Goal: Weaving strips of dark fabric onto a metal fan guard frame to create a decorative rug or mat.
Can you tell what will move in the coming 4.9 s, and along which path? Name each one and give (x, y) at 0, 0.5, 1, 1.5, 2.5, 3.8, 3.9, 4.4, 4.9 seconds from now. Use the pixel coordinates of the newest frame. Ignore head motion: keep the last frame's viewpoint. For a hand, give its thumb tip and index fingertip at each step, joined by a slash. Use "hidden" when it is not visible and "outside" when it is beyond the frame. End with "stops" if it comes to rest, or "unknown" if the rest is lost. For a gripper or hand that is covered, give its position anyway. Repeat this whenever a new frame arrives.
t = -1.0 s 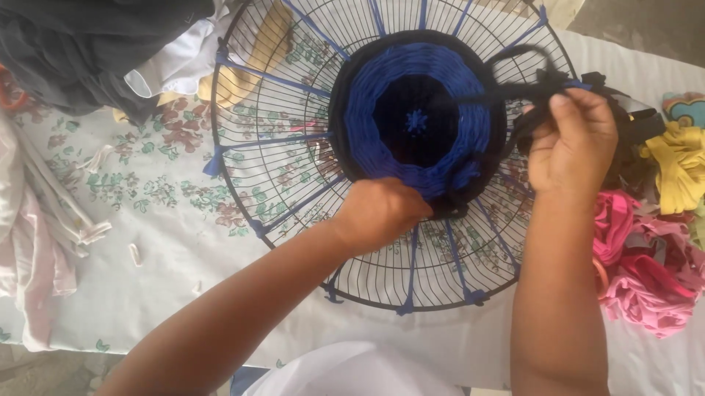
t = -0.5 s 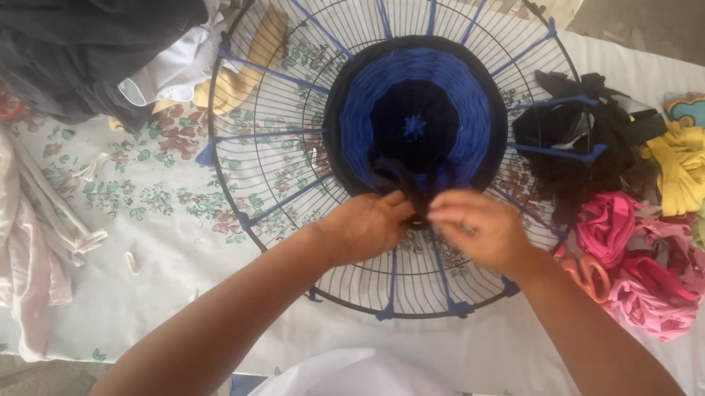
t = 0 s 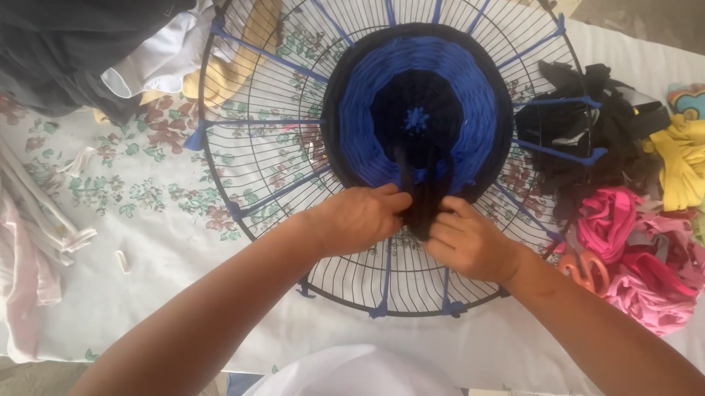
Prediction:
wire fan guard with blue and black woven mat: (416, 120) (418, 122) (418, 118) (416, 121) (407, 113) (400, 121) (403, 121) (415, 121) (416, 119)
black fabric weaving strip: (422, 204) (416, 209) (424, 207) (457, 212) (488, 157) (494, 194) (452, 211) (454, 211) (538, 158)
left hand: (379, 227)/(379, 227) (374, 226)/(377, 228) (375, 224)/(379, 225) (379, 230)/(395, 226) (420, 223)/(421, 215) (425, 230)/(419, 226) (422, 230)/(417, 225) (415, 230)/(409, 231) (388, 228)/(386, 229)
right hand: (434, 246)/(435, 244) (439, 256)/(437, 236) (476, 210)/(471, 200) (473, 202)/(471, 175) (513, 137)/(506, 116) (555, 190)/(534, 181) (481, 214)/(471, 205) (473, 210)/(481, 192) (633, 94)/(628, 90)

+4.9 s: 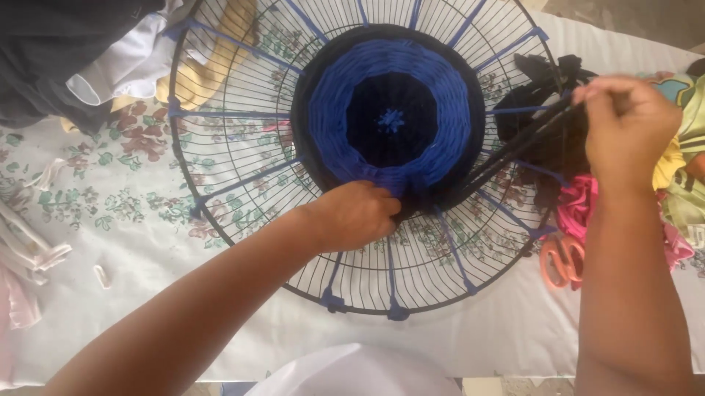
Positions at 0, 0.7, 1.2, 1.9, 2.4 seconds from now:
black fabric weaving strip: (509, 152) (480, 167) (493, 149) (465, 158) (439, 203)
left hand: (370, 229)/(368, 230) (375, 231)/(385, 228) (356, 218)/(401, 209) (406, 227)/(407, 222) (406, 232)/(402, 230)
right hand: (593, 87)/(588, 84) (447, 244)/(443, 236) (502, 141)/(506, 136) (484, 157)/(492, 142) (452, 216)/(448, 205)

